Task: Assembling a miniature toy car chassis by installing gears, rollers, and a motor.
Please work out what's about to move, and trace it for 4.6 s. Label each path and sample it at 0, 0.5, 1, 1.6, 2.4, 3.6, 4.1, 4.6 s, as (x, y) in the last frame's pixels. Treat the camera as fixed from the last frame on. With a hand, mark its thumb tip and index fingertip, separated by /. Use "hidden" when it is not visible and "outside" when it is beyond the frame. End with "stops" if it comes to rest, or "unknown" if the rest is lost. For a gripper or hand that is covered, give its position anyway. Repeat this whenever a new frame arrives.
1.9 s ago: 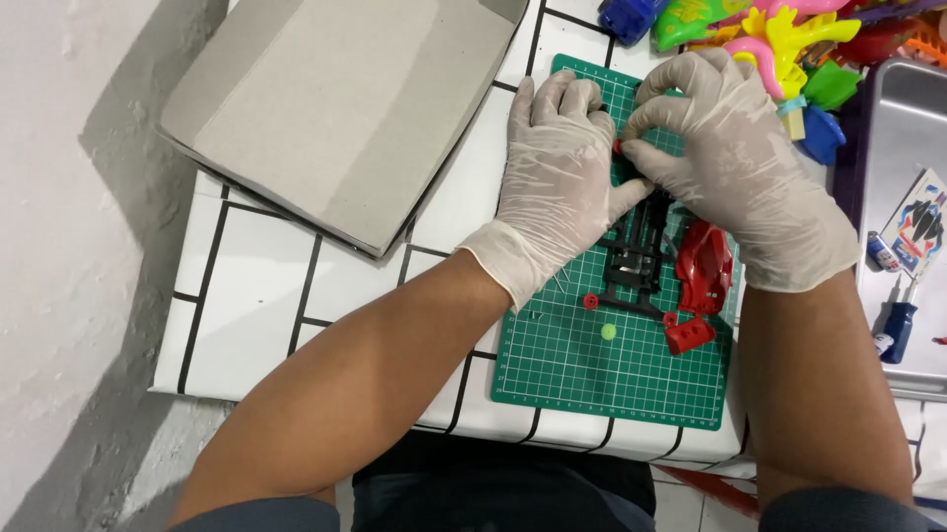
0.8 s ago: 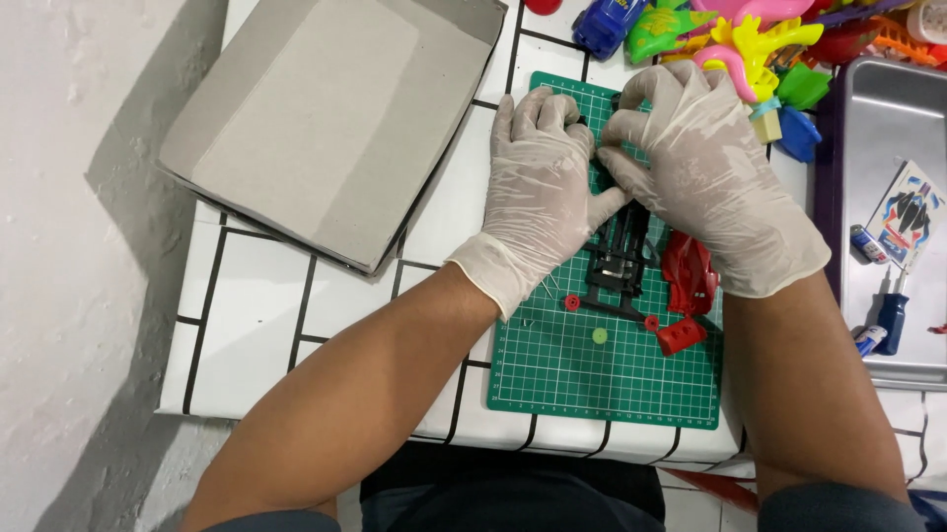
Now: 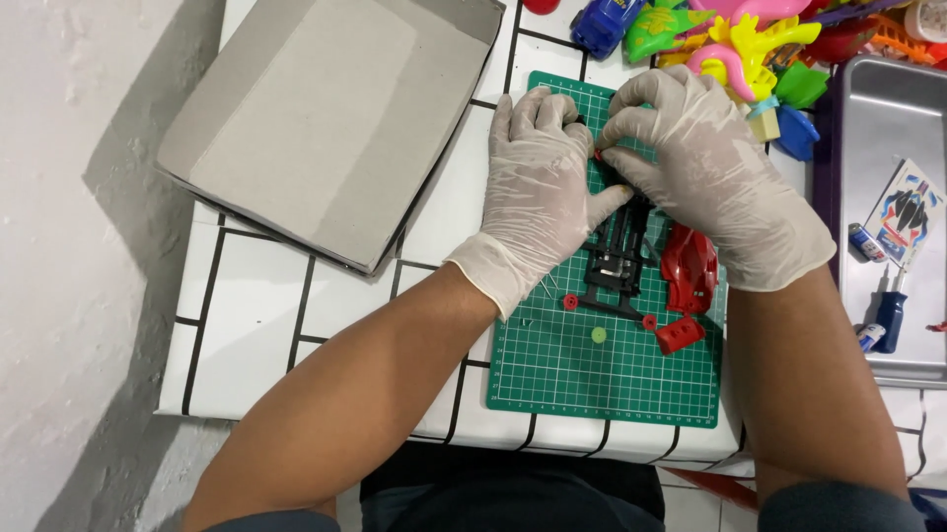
left hand: (629, 192)/(577, 146) (631, 195)/(576, 144) (631, 188)/(580, 144) (642, 176)/(584, 136) (650, 138)/(645, 124) (749, 255)/(737, 249) (746, 264)/(740, 256) (751, 270)/(736, 270)
right hand: (601, 151)/(605, 144) (607, 149)/(609, 141) (605, 145)/(606, 140) (588, 310)/(589, 304) (579, 299)/(593, 300) (717, 246)/(734, 257) (717, 248)/(734, 264) (726, 253)/(736, 266)

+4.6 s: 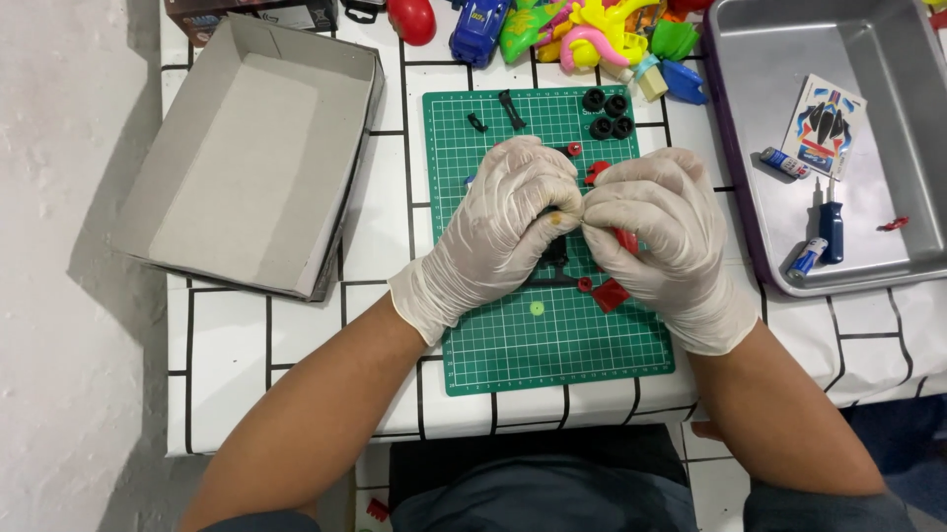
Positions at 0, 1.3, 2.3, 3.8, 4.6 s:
tiny silver screw: (582, 219) (581, 278) (580, 279) (584, 271) (584, 271)
left hand: (570, 212)/(579, 216) (572, 294)/(569, 242) (571, 291)/(569, 233) (570, 290)/(567, 239) (574, 292)/(567, 240)
right hand: (587, 204)/(591, 213) (591, 268)/(595, 275) (587, 268)/(594, 271) (603, 280)/(595, 265) (582, 270)/(590, 270)

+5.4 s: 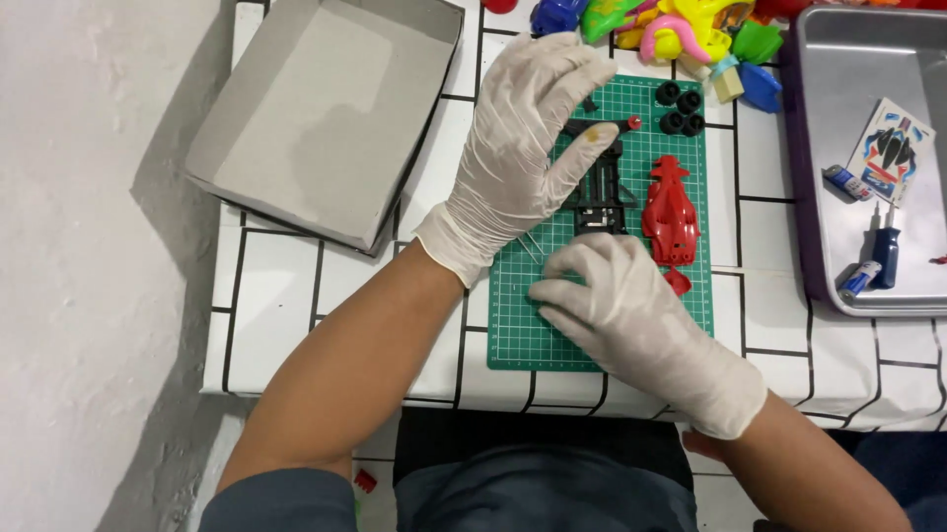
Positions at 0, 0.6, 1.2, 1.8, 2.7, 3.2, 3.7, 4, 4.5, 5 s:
tiny silver screw: (516, 288) hidden hidden (628, 173) (636, 184) (617, 217) (565, 258) hidden hidden hidden
left hand: (612, 126)/(612, 64) (582, 107)/(587, 61) (640, 160)/(642, 136) (634, 160)/(639, 150) (637, 172)/(648, 159) (599, 216)/(615, 157) (600, 234)/(608, 173) (591, 224)/(589, 192) (585, 218)/(580, 190) (585, 208)/(578, 189)
right hand: (542, 305)/(534, 290) (512, 283)/(522, 278) (649, 162)/(634, 150) (646, 171)/(639, 155) (645, 179)/(642, 174) (619, 213)/(628, 209) (562, 239)/(565, 242) (555, 241)/(563, 241) (555, 241)/(562, 244) (548, 244)/(556, 248)

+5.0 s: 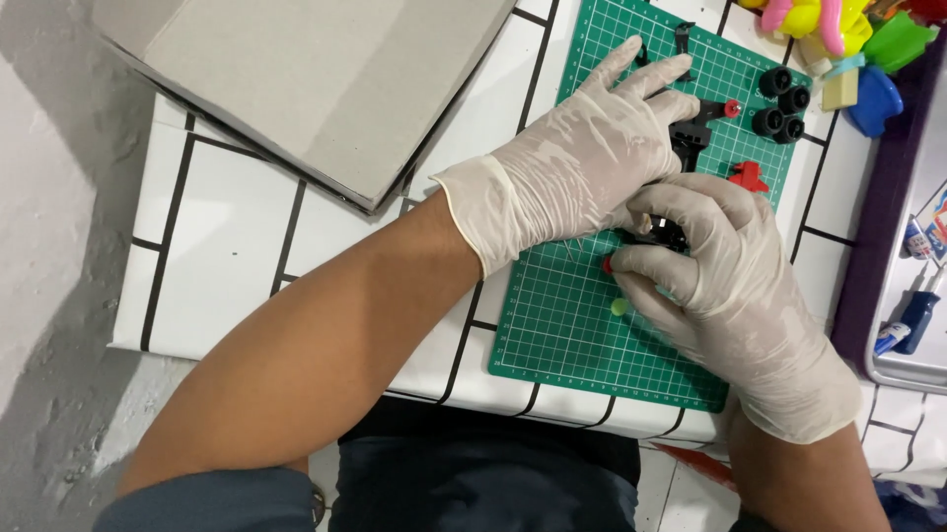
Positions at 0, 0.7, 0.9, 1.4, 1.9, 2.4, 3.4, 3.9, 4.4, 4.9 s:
left hand: (643, 201)/(641, 176) (639, 215)/(640, 181) (629, 216)/(639, 183) (647, 233)/(636, 195) (646, 207)/(637, 192) (663, 215)/(640, 202) (669, 107)/(732, 59) (667, 91)/(671, 88) (603, 204)/(606, 199) (548, 232)/(548, 222)
right hand: (612, 249)/(623, 259) (616, 246)/(631, 255) (618, 242)/(632, 255) (636, 258)/(630, 248) (622, 257)/(631, 260) (644, 258)/(638, 245) (787, 184)/(847, 103) (795, 150)/(930, 71) (802, 144)/(809, 118) (809, 141)/(818, 133)

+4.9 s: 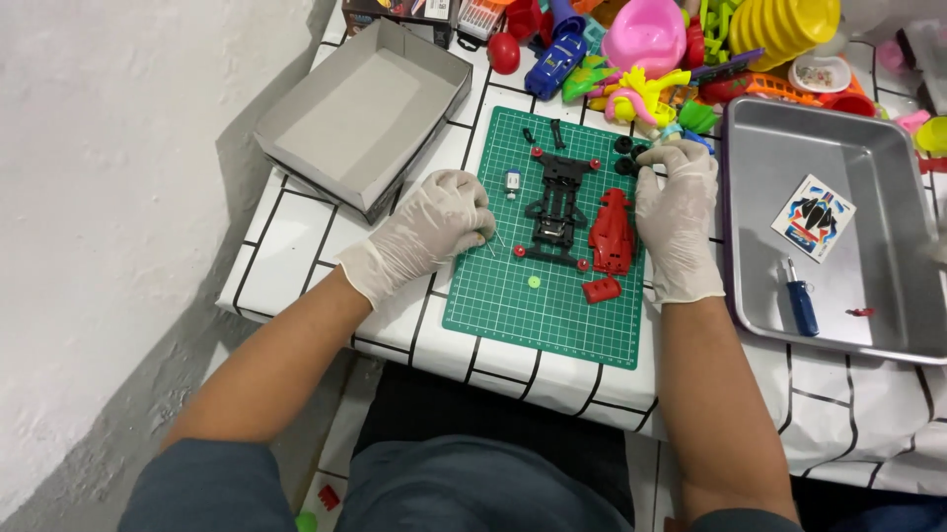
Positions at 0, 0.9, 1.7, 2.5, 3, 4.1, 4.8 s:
black toy wheel: (623, 166) (623, 166) hidden (571, 146) (568, 153) (572, 164) (567, 145)
thin metal axle: (496, 239) hidden hidden hidden (574, 175) hidden (588, 157)
left hand: (484, 240)/(479, 230) (613, 158)/(606, 162) (620, 177)/(620, 156) (574, 154)/(588, 127) (575, 162)/(586, 128) (577, 175)/(582, 146) (573, 159)/(579, 129)
right hand: (647, 172)/(645, 164) (643, 149)/(639, 128) (735, 142)/(723, 137) (591, 165)/(589, 154) (580, 181)/(580, 175) (590, 175)/(583, 172) (585, 174)/(592, 140)

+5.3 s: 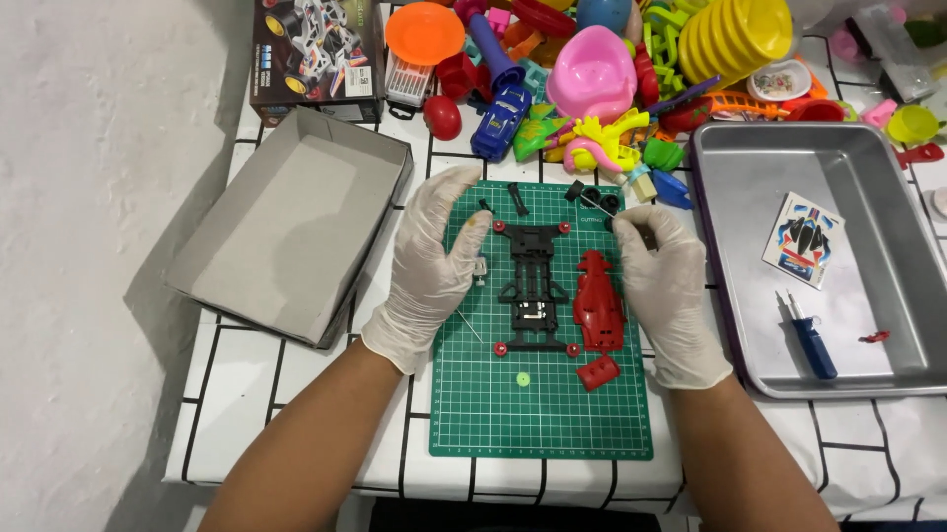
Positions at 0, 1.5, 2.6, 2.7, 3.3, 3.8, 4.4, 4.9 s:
black toy wheel: (574, 192) (520, 238) (518, 242) (512, 238) (468, 204) (467, 209) (468, 232) (464, 232)
thin metal axle: (598, 207) (550, 245) (544, 248) (543, 243) (497, 225) hidden hidden hidden
left hand: (485, 209)/(478, 167) (530, 253)/(528, 214) (530, 254)/(533, 217) (530, 247)/(528, 213) (475, 210)/(478, 182) (468, 214)/(478, 193) (464, 225)/(474, 221) (439, 205)/(450, 179)
right hand: (620, 221)/(617, 214) (580, 245)/(577, 250) (571, 255)/(566, 253) (562, 262)/(561, 246) (630, 226)/(625, 201) (625, 223)/(621, 203) (621, 226)/(614, 207) (475, 282)/(502, 269)

